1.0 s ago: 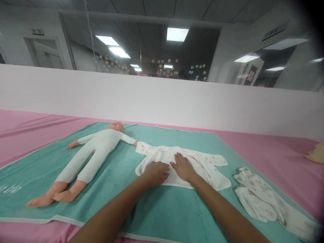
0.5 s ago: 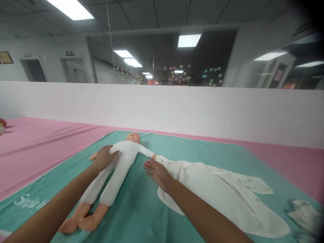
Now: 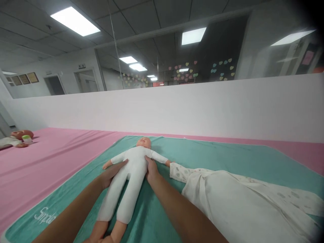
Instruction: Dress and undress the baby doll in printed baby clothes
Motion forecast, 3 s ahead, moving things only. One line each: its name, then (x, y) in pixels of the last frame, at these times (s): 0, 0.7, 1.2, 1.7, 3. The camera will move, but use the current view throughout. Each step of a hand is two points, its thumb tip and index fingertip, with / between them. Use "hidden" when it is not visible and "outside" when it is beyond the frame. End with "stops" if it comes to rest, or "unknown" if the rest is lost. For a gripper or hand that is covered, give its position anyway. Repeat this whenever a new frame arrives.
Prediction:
baby doll with white body: (136, 164) (170, 162) (314, 215) (311, 218) (271, 205)
white printed baby shirt: (238, 206) (238, 206) (238, 206) (238, 206) (229, 220)
left hand: (130, 160)/(131, 165) (168, 160)/(161, 154) outside/(279, 198) (310, 224)/(279, 207) (196, 171)/(194, 178)
right hand: (146, 156)/(147, 154) (179, 143)/(169, 142) outside/(277, 190) unknown

